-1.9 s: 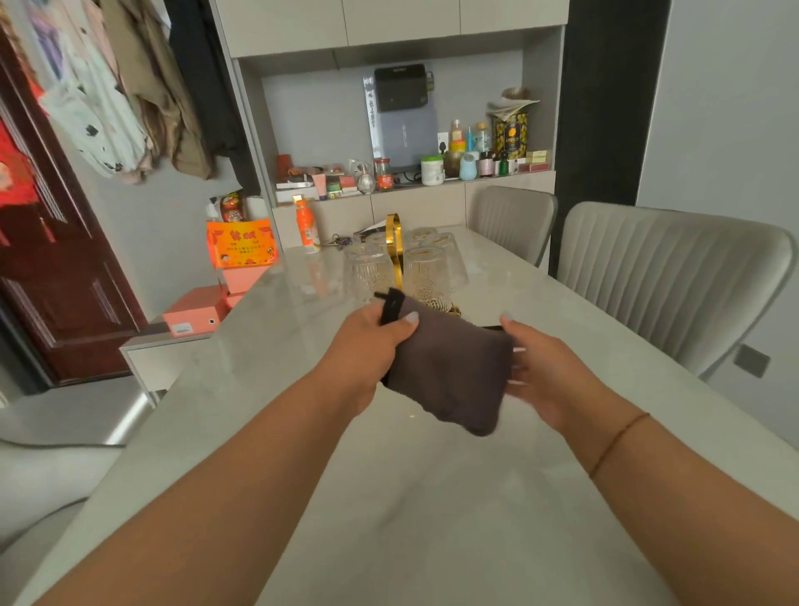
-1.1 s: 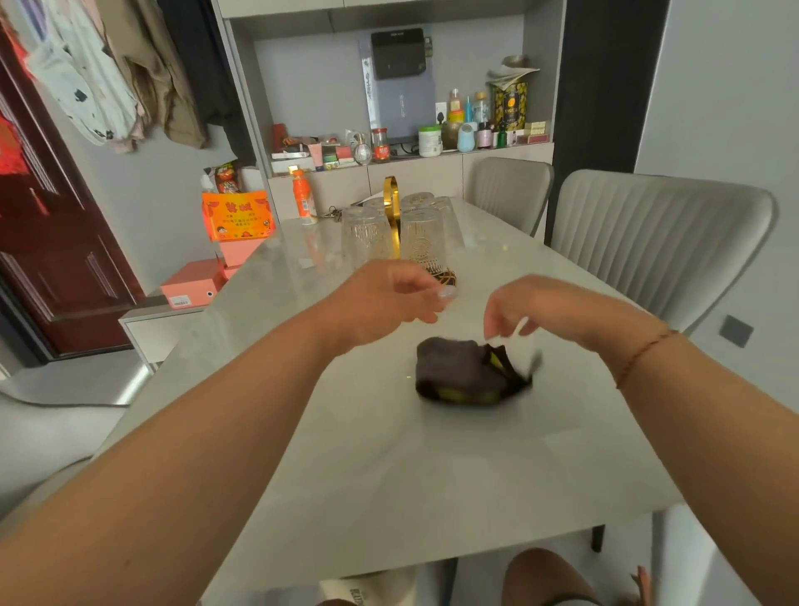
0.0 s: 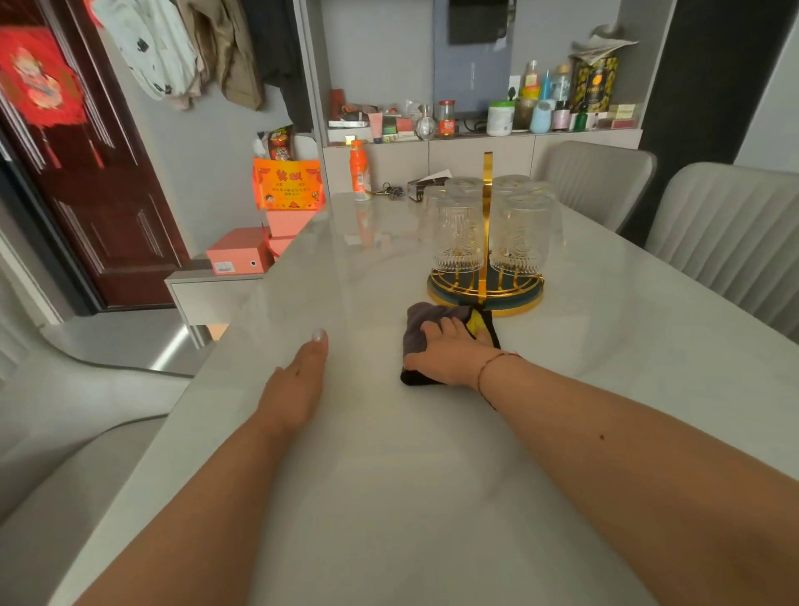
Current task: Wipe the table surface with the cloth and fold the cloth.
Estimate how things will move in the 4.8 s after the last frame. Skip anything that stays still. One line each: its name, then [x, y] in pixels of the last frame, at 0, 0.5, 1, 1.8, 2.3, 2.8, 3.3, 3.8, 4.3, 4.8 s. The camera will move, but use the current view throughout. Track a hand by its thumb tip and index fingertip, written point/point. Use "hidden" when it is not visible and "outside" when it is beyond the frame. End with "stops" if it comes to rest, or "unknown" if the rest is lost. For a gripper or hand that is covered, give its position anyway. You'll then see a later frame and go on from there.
dark gray and yellow cloth: [447, 337] [378, 359] [360, 411] [384, 387] [422, 328] [527, 341] [573, 362] [555, 496] [683, 380] [488, 344]
left hand: [318, 331]/[327, 332] [312, 318]/[335, 339] [272, 323]/[299, 332] [292, 324]/[318, 344] [331, 337]/[355, 344] [333, 334]/[357, 348] [339, 335]/[353, 346] [345, 336]/[356, 356] [348, 338]/[357, 356] [294, 315]/[321, 332]
right hand: [405, 355]/[425, 325] [341, 370]/[338, 366] [330, 397]/[328, 381] [358, 399]/[351, 368] [395, 328]/[404, 304] [506, 343]/[503, 316] [539, 365]/[547, 334] [541, 530]/[507, 448] [646, 379]/[644, 344] [455, 346]/[472, 318]

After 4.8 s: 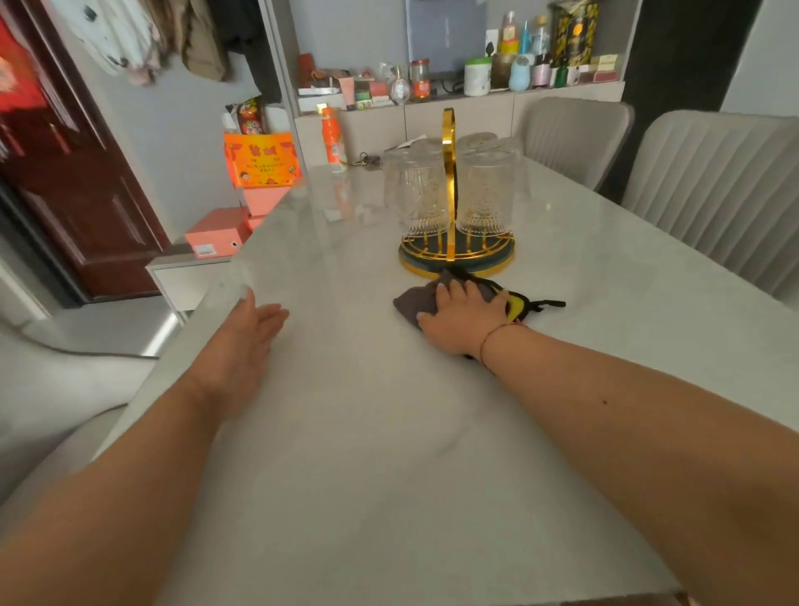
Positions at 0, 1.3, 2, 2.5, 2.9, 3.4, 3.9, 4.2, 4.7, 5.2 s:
dark gray and yellow cloth: [456, 307] [673, 360] [510, 458] [511, 454] [518, 451] [510, 437] [513, 421] [501, 409] [499, 414] [578, 330]
left hand: [252, 287]/[286, 304] [273, 358]/[295, 341] [442, 369]/[441, 359] [477, 375]/[463, 373] [474, 359]/[467, 367] [487, 335]/[465, 330] [466, 389]/[454, 379] [453, 369]/[422, 373] [460, 382]/[427, 386] [480, 325]/[466, 334]
right hand: [422, 310]/[440, 282] [630, 369]/[630, 326] [525, 399]/[513, 360] [539, 403]/[547, 395] [549, 381]/[534, 375] [526, 402]/[550, 403] [544, 419]/[565, 408] [521, 393]/[528, 360] [502, 393]/[494, 373] [584, 332]/[611, 298]

